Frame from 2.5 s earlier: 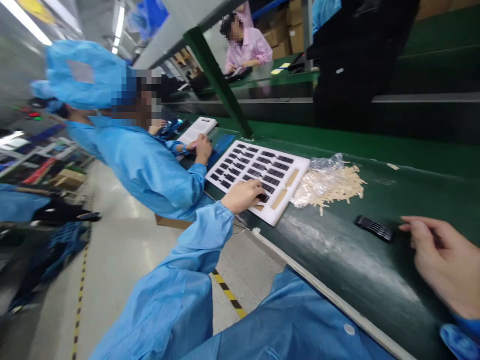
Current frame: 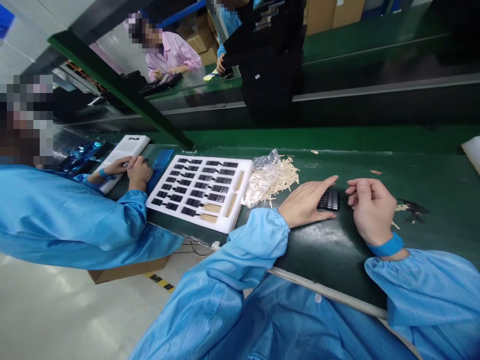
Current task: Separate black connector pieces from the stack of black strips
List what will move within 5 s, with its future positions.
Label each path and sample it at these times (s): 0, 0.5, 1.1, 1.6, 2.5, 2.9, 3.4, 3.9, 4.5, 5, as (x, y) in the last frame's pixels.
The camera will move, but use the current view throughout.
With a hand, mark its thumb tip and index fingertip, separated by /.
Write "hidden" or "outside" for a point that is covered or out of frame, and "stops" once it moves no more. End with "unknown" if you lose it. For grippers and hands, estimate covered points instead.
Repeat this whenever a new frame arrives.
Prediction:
black connector strip: (328, 197) (330, 176) (326, 176) (326, 176) (321, 180) (327, 177) stops
black connector strip: (327, 206) (329, 184) (325, 184) (325, 184) (319, 187) (325, 185) stops
black connector strip: (216, 198) (216, 198) (216, 200) (216, 200) (216, 198) (216, 195) (299, 210) (294, 219) (297, 217) (310, 209)
left hand: (331, 214)/(337, 177) (325, 192)/(327, 166) (215, 197)/(219, 195) (216, 203)/(221, 195) (217, 202)/(220, 196) (217, 200)/(220, 192) (283, 215)/(300, 213) (282, 217)/(301, 213) (292, 219)/(294, 211) (306, 217)/(309, 205)
right hand: (360, 179)/(349, 184) (364, 178)/(353, 183) (358, 179)/(349, 185) (337, 186)/(340, 169) (326, 192)/(322, 177) (340, 184)/(341, 170) (343, 184)/(344, 171) (343, 183)/(344, 171) (345, 181)/(345, 172) (346, 181)/(345, 172)

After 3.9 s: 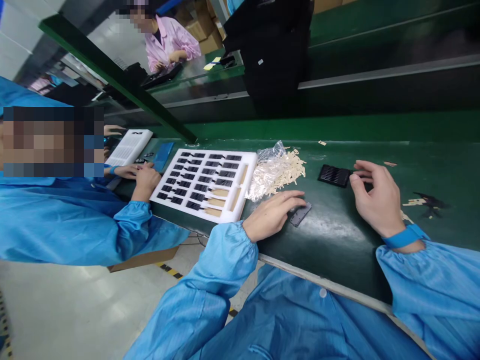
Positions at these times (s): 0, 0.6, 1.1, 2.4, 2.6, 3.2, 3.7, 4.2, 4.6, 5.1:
black connector strip: (300, 214) (302, 212) (317, 204) (320, 190) (324, 189) (332, 180) stops
black connector strip: (223, 182) (223, 182) (223, 182) (223, 182) (223, 182) (223, 182) (223, 184) (222, 185) (277, 199) (319, 185)
left hand: (287, 211)/(307, 207) (298, 213)/(300, 205) (312, 212)/(316, 199) (311, 196)/(310, 181) (323, 194)/(319, 171) (308, 193)/(305, 180) (221, 187)/(225, 181) (221, 186)/(226, 181) (272, 204)/(276, 195) (317, 191)/(315, 182)
right hand: (353, 176)/(354, 163) (356, 174)/(355, 164) (357, 173)/(356, 164) (358, 173)/(356, 164) (359, 173)/(357, 164) (339, 185)/(342, 164) unknown

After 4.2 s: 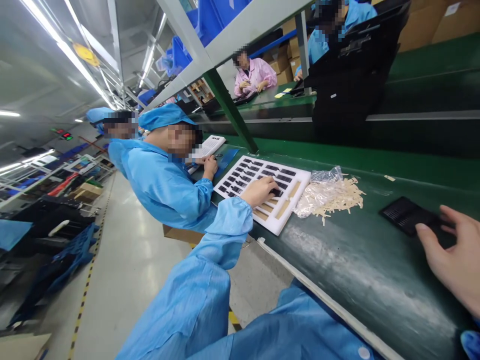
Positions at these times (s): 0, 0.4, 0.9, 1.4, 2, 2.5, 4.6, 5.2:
black connector strip: (411, 207) (411, 207) (411, 207) (411, 207) (411, 207) (432, 199) stops
black connector strip: (404, 213) (404, 213) (404, 213) (404, 213) (404, 213) (424, 205) (427, 206) (427, 206)
black connector strip: (397, 220) (397, 220) (397, 220) (397, 220) (397, 220) (413, 213) (421, 212) (421, 212)
black connector strip: (273, 192) (333, 218) (382, 218) (386, 219) (378, 225) (407, 219) (414, 219) (414, 219)
black connector strip: (281, 185) (281, 185) (281, 185) (281, 185) (281, 185) (281, 185) (361, 228) (379, 228)
left hand: (271, 193)/(276, 190) (323, 222)/(331, 214) (377, 225)/(376, 214) (381, 225)/(377, 208) (371, 230)/(380, 219) (395, 221)/(405, 208) (371, 232)/(376, 224) (364, 229)/(373, 220)

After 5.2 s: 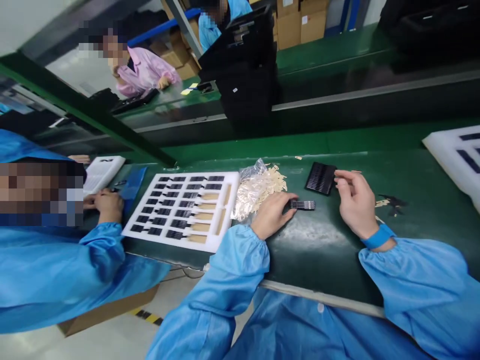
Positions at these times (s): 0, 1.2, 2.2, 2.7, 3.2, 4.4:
black connector strip: (302, 205) (314, 196) (311, 198) (311, 203) (314, 206) (326, 226)
left hand: (294, 210)/(297, 200) (310, 200)/(312, 185) (302, 204)/(309, 189) (305, 206)/(307, 189) (315, 211)/(320, 202) (322, 228)/(327, 218)

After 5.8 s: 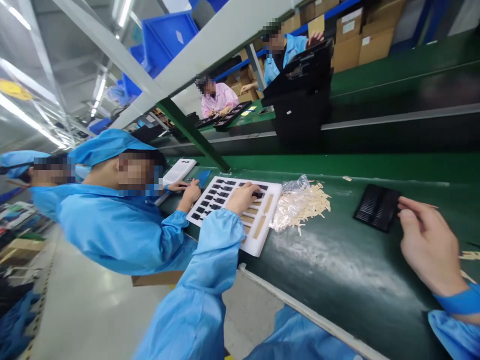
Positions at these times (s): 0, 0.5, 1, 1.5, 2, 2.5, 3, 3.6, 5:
black connector strip: (257, 194) (258, 187) (371, 239) (376, 258) (380, 253) (367, 247) (370, 244) (364, 248) (370, 230)
left hand: (254, 195)/(259, 192) (261, 190)/(261, 188) (352, 241)/(360, 230) (386, 288)/(377, 256) (368, 254)/(377, 245) (356, 233)/(355, 228) (370, 252)/(368, 242) (364, 254)/(369, 245) (362, 229)/(364, 222)

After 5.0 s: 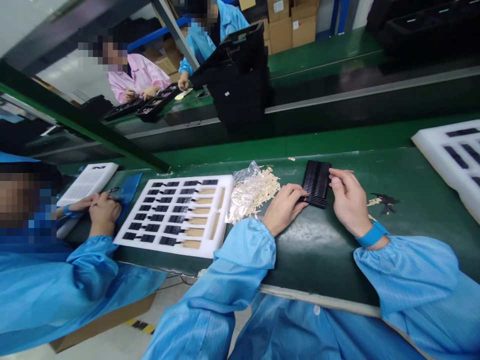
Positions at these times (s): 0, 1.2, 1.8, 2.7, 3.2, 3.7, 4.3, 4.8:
black connector strip: (319, 166) (319, 166) (319, 166) (319, 166) (316, 158) (347, 171) (336, 170) (330, 172)
black connector strip: (318, 173) (318, 173) (318, 173) (318, 173) (318, 165) (341, 177) (332, 177) (326, 178)
black connector strip: (317, 180) (317, 180) (317, 180) (317, 180) (319, 173) (335, 182) (328, 183) (322, 185)
black connector strip: (315, 188) (315, 188) (315, 188) (315, 188) (319, 180) (328, 186) (324, 190) (318, 193)
left hand: (307, 203)/(308, 196) (307, 193)/(310, 191) (311, 203)/(311, 192) (306, 198)/(307, 190) (308, 167)/(310, 160) (307, 179)/(315, 176) (307, 187)/(316, 184) (302, 186)/(308, 186)
right hand: (335, 178)/(327, 172) (335, 178)/(328, 171) (334, 178)/(326, 172) (337, 178)/(332, 176) (330, 181)/(327, 190) (348, 172)/(347, 162) (340, 175)/(340, 164) (333, 181)/(332, 167)

